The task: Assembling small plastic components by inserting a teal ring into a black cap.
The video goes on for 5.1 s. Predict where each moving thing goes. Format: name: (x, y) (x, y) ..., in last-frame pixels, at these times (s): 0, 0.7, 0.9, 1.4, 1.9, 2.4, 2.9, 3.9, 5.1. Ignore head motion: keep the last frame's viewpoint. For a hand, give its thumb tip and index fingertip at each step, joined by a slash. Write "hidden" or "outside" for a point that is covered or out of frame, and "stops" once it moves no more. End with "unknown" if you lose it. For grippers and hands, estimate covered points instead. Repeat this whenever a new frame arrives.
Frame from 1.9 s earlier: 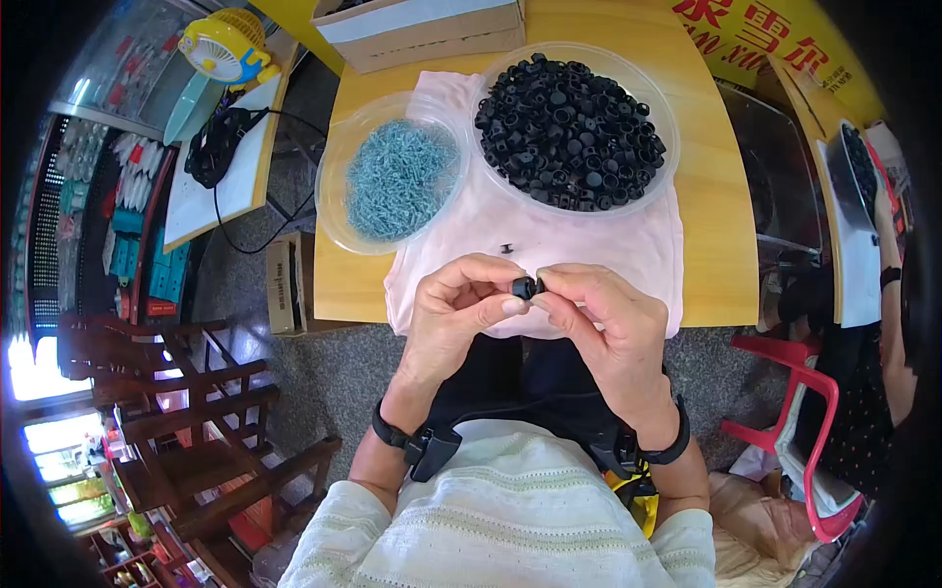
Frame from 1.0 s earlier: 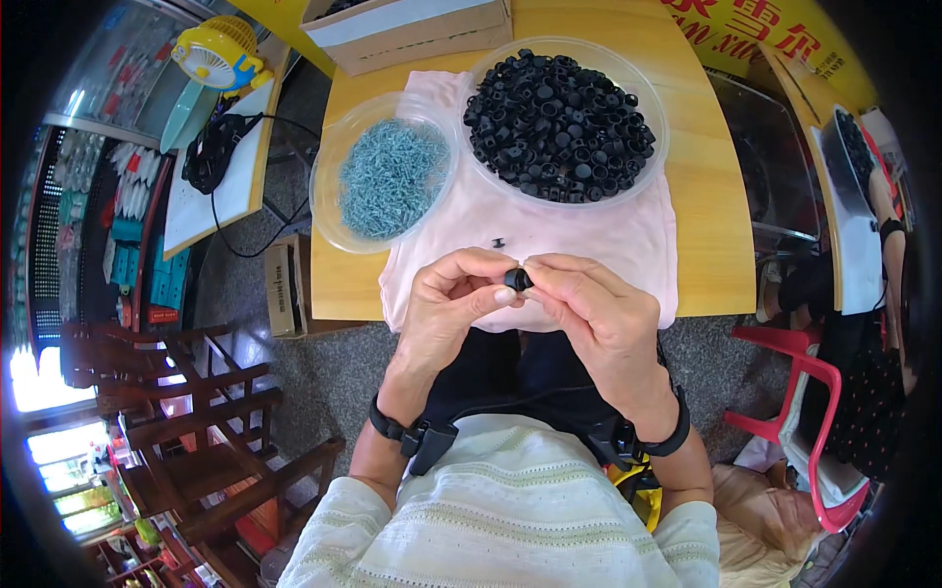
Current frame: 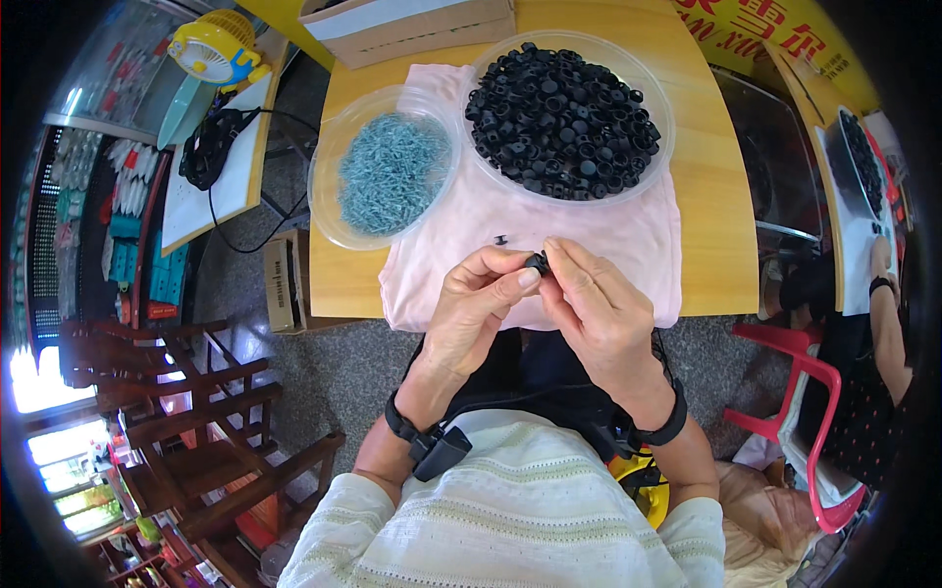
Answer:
black plastic cap assembly: (536, 263) (768, 139) hidden hidden hidden hidden hidden hidden hidden
small black plastic insert: hidden hidden hidden hidden (529, 163) (485, 247) (514, 273) (558, 265) (539, 259)
left hand: (524, 277)/(523, 261) (529, 184)/(528, 170) (562, 166)/(563, 150) (601, 164)/(596, 145) (523, 167)/(523, 158) (483, 259)/(485, 240) (501, 267)/(518, 257) (542, 288)/(544, 252) (518, 266)/(532, 248)
right hand: (548, 281)/(554, 245) (766, 146)/(769, 143) (772, 146)/(795, 136) (659, 186)/(661, 169) (581, 204)/(578, 183) (554, 253)/(550, 231) (532, 281)/(511, 251) (575, 281)/(563, 256) (554, 275)/(551, 250)

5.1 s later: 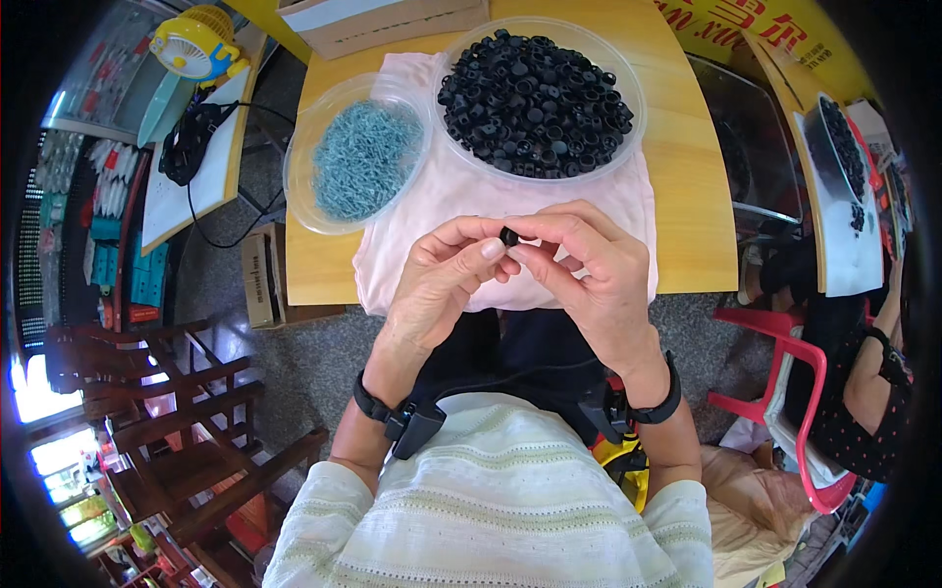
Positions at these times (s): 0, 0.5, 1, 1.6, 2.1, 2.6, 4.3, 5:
small black plastic insert: (509, 237) (516, 240) (528, 226) (522, 231) (532, 221) (597, 160) (548, 233) (568, 222)
left hand: (488, 244)/(502, 226) (493, 248)/(503, 228) (427, 186)/(427, 172) (408, 158)/(408, 150) (387, 160)/(391, 157) (404, 162)/(412, 165) (530, 246)/(537, 232) (534, 170)/(539, 151)
right hand: (525, 252)/(520, 225) (531, 255)/(526, 226) (535, 240)/(533, 221) (534, 247)/(530, 230) (538, 236)/(533, 217) (621, 171)/(606, 154) (557, 247)/(547, 230) (579, 234)/(568, 217)

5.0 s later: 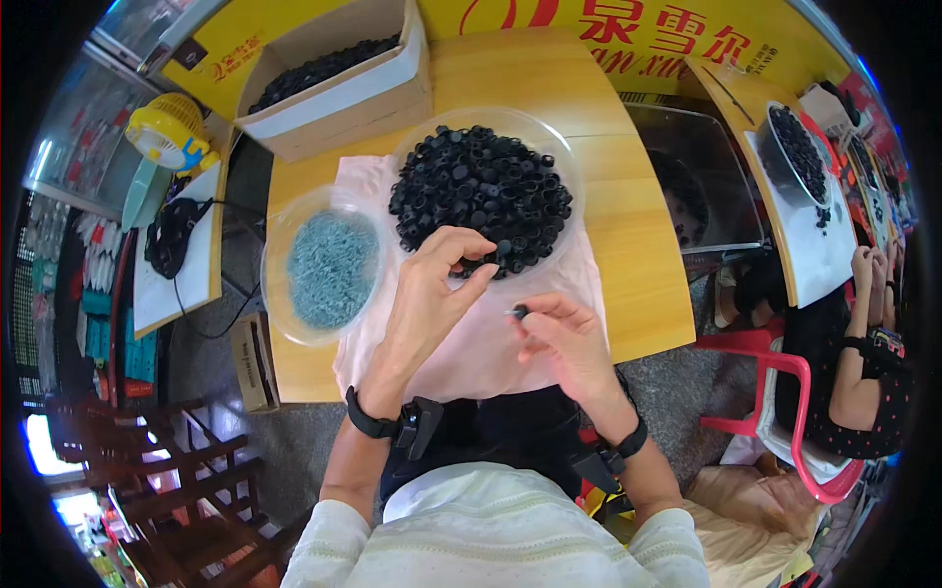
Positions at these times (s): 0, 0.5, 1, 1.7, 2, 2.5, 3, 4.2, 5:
small black plastic insert: (521, 312) (535, 278) (590, 275) (491, 345) (475, 356) (451, 360) (437, 365) (456, 354) (467, 353)
round black plastic cap: hidden hidden (558, 352) (461, 348) (460, 361) (423, 360) (424, 362) (448, 358) (461, 356)
small teal metal pin: hidden hidden hidden (477, 348) (462, 357) (441, 363) hidden hidden hidden
left hand: (486, 266)/(489, 247) (487, 340)/(491, 328) (550, 365)/(552, 346) (452, 364)/(451, 331) (452, 375)/(451, 344) (410, 371)/(417, 345) (415, 373)/(413, 350) (443, 372)/(440, 346) (454, 371)/(454, 353)
right hand: (532, 322)/(521, 306) (541, 295)/(535, 274) (601, 286)/(587, 270) (501, 356)/(491, 331) (489, 366)/(476, 342) (463, 379)/(456, 353) (446, 379)/(444, 359) (474, 368)/(463, 349) (484, 367)/(473, 346)

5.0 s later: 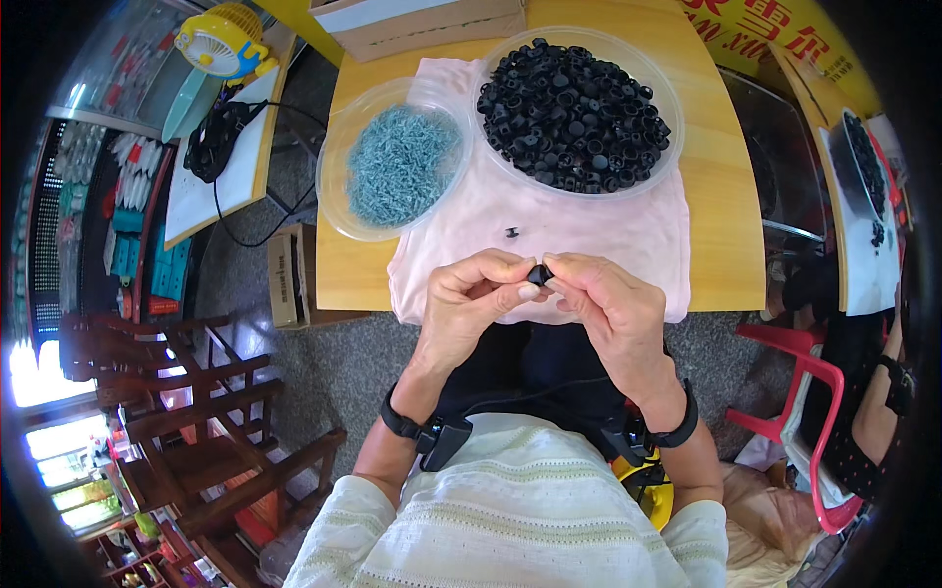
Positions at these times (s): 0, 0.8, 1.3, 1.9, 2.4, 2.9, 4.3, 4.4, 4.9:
round black plastic cap: (539, 275) (548, 275) (552, 271) (574, 243) (775, 133) hidden hidden hidden hidden
left hand: (526, 292)/(530, 270) (535, 291)/(539, 271) (540, 283)/(542, 268) (562, 258)/(562, 245) (555, 189)/(558, 170) (632, 149)/(645, 134) (501, 246)/(499, 242) (502, 243)/(499, 237) (488, 250)/(489, 239)
right hand: (562, 290)/(556, 263) (567, 289)/(562, 263) (561, 293)/(567, 256) (579, 271)/(584, 231) (777, 140)/(780, 141) (841, 163)/(849, 141) (596, 244)/(597, 227) (607, 230)/(607, 213) (528, 246)/(537, 224)

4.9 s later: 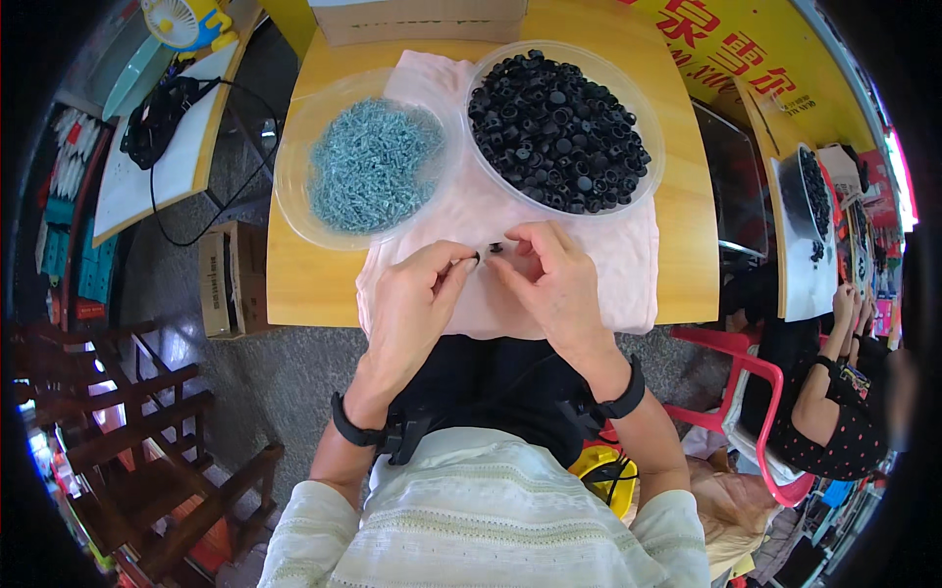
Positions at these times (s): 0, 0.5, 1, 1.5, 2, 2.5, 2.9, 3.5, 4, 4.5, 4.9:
small black plastic insert: (496, 247) (506, 255) (569, 298) (570, 312) (587, 280) (576, 270) (588, 270) (592, 255) (595, 246) (602, 241) (707, 162)
left hand: (466, 262)/(466, 252) (464, 282)/(470, 268) (543, 307)/(558, 278) (542, 309)/(557, 294) (541, 269)/(560, 279) (549, 271)/(562, 270) (565, 269)/(574, 270) (404, 175)/(405, 156) (396, 161)/(392, 148) (378, 157)/(375, 155) (440, 206)/(438, 212)
right hand: (505, 259)/(516, 238) (519, 269)/(524, 255) (574, 301)/(560, 294) (578, 318)/(583, 290) (580, 298)/(587, 272) (577, 287)/(587, 261) (592, 285)/(599, 260) (761, 226)/(763, 209) (592, 260)/(595, 245) (602, 256)/(604, 241) (696, 171)/(693, 168)

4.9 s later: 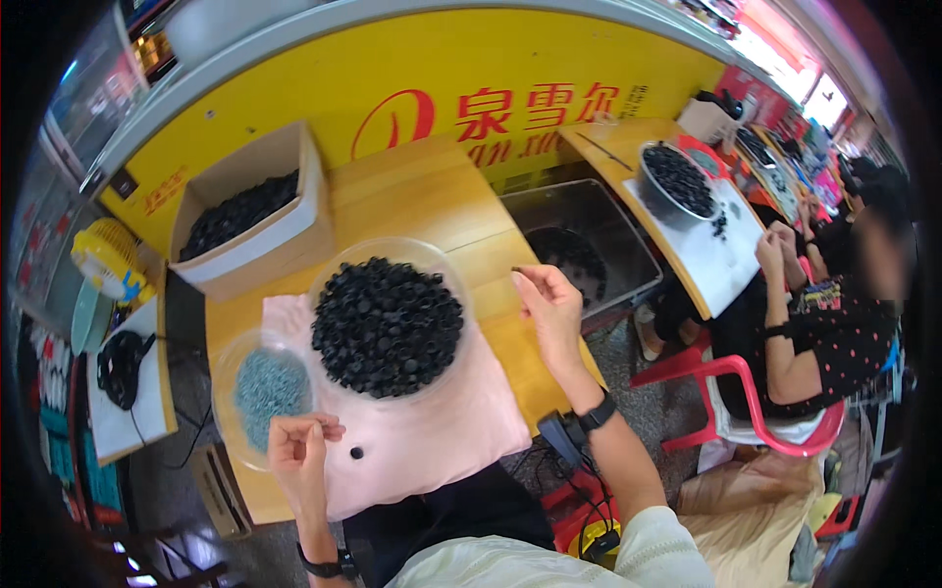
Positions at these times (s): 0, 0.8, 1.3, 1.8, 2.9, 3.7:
small black plastic insert: (514, 270) (478, 222) (412, 357) (397, 456) (405, 437) (416, 428)
small teal metal pin: hidden hidden hidden (383, 470) (396, 440) (407, 431)
left hand: (313, 426)/(312, 431) (368, 429)/(367, 422) (370, 451)/(367, 442) (377, 482)/(373, 469) (389, 455)/(388, 436) (360, 461)/(353, 440)
right hand: (513, 282)/(513, 278) (483, 229)/(478, 231) (422, 367)/(416, 345) (407, 462)/(395, 451) (414, 447)/(405, 433) (427, 435)/(418, 423)

